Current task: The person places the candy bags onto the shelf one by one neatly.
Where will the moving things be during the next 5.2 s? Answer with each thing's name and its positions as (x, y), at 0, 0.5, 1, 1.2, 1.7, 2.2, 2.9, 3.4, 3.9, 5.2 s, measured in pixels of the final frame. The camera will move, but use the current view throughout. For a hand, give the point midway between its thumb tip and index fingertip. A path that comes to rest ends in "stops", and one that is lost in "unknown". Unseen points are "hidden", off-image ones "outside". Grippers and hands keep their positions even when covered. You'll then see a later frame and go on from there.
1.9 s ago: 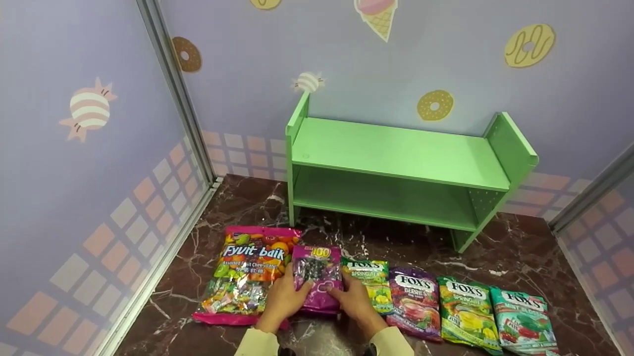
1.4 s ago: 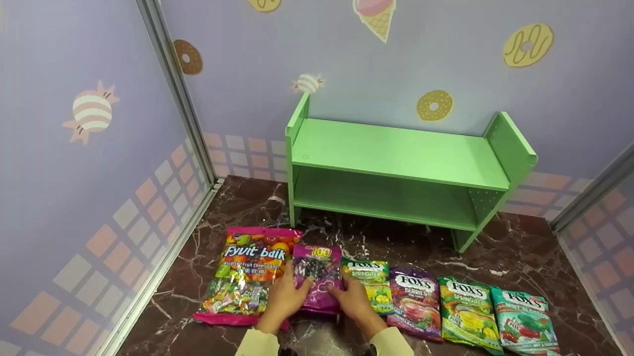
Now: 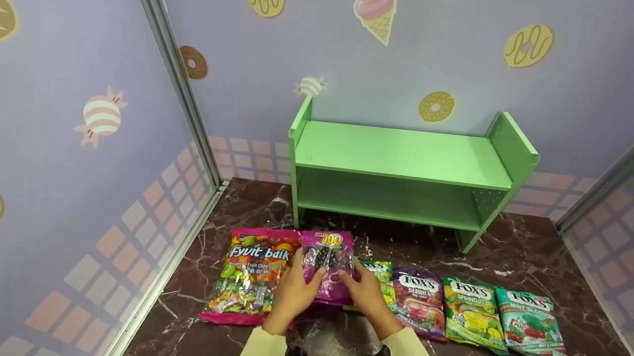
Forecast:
stack of purple Lot 100 candy bags: (327, 266) (331, 263) (335, 260) (337, 260) (342, 255) (347, 251) (354, 245) (360, 238) (364, 232) (375, 221)
left hand: (308, 254) (311, 252) (315, 249) (317, 249) (322, 246) (326, 242) (332, 235) (337, 227) (341, 221) (352, 210)
right hand: (340, 260) (343, 256) (348, 253) (351, 252) (357, 248) (363, 244) (369, 237) (375, 231) (378, 225) (388, 214)

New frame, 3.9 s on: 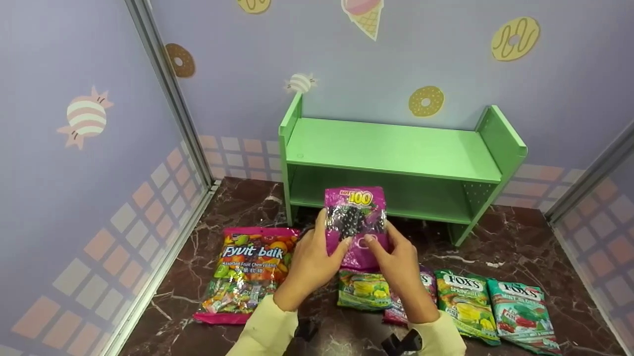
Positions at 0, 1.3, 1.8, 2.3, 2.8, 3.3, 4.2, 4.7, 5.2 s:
stack of purple Lot 100 candy bags: (356, 228) (366, 216) (369, 208) (371, 203) (371, 200) (376, 194) (382, 180) (384, 173) (386, 170)
left hand: (333, 218) (343, 207) (348, 211) (346, 208) (347, 203) (352, 196) (359, 180) (360, 174) (361, 169)
right hand: (370, 221) (379, 210) (377, 204) (377, 205) (378, 210) (385, 205) (388, 189) (390, 183) (395, 176)

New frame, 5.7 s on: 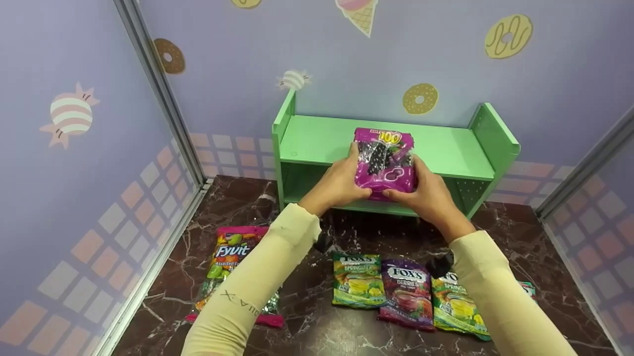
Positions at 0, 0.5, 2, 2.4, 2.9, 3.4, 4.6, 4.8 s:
stack of purple Lot 100 candy bags: (384, 163) (386, 159) (389, 156) (388, 156) (390, 154) (396, 154) (404, 153) (405, 154)
left hand: (359, 162) (361, 157) (366, 152) (368, 151) (361, 155) (347, 172) (307, 216) (301, 227)
right hand: (391, 169) (394, 161) (397, 159) (398, 157) (401, 155) (407, 154) (417, 155) (418, 154)

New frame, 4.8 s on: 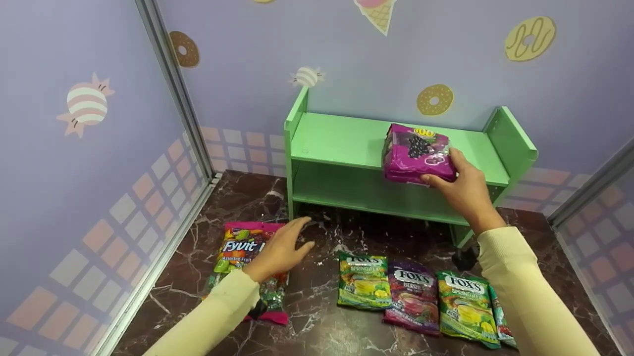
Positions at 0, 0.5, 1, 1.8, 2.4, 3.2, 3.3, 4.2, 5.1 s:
stack of purple Lot 100 candy bags: (418, 155) (420, 154) (422, 151) (425, 148) stops
left hand: (310, 225) (285, 245) (271, 254) (251, 256) (246, 257) (237, 255) (235, 255) (226, 253) (227, 249)
right hand: (431, 156) (432, 154) (432, 155) (436, 150) (439, 149) (450, 152) (452, 153) (442, 173) (413, 210)

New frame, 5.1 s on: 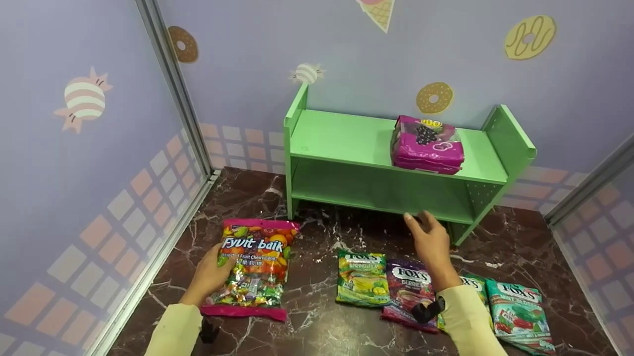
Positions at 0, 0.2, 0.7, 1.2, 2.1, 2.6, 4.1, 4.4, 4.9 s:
large pink Fyvit baik candy bag: (249, 268) (249, 268) (248, 268) (248, 268) (252, 268) (262, 269) (285, 275) stops
left hand: (225, 246) (225, 246) (225, 246) (229, 246) (227, 249) (236, 250) (258, 257) stops
right hand: (412, 207) (402, 214) (381, 228) (365, 239) (348, 253) (343, 258) (327, 265) (324, 267) (316, 269)

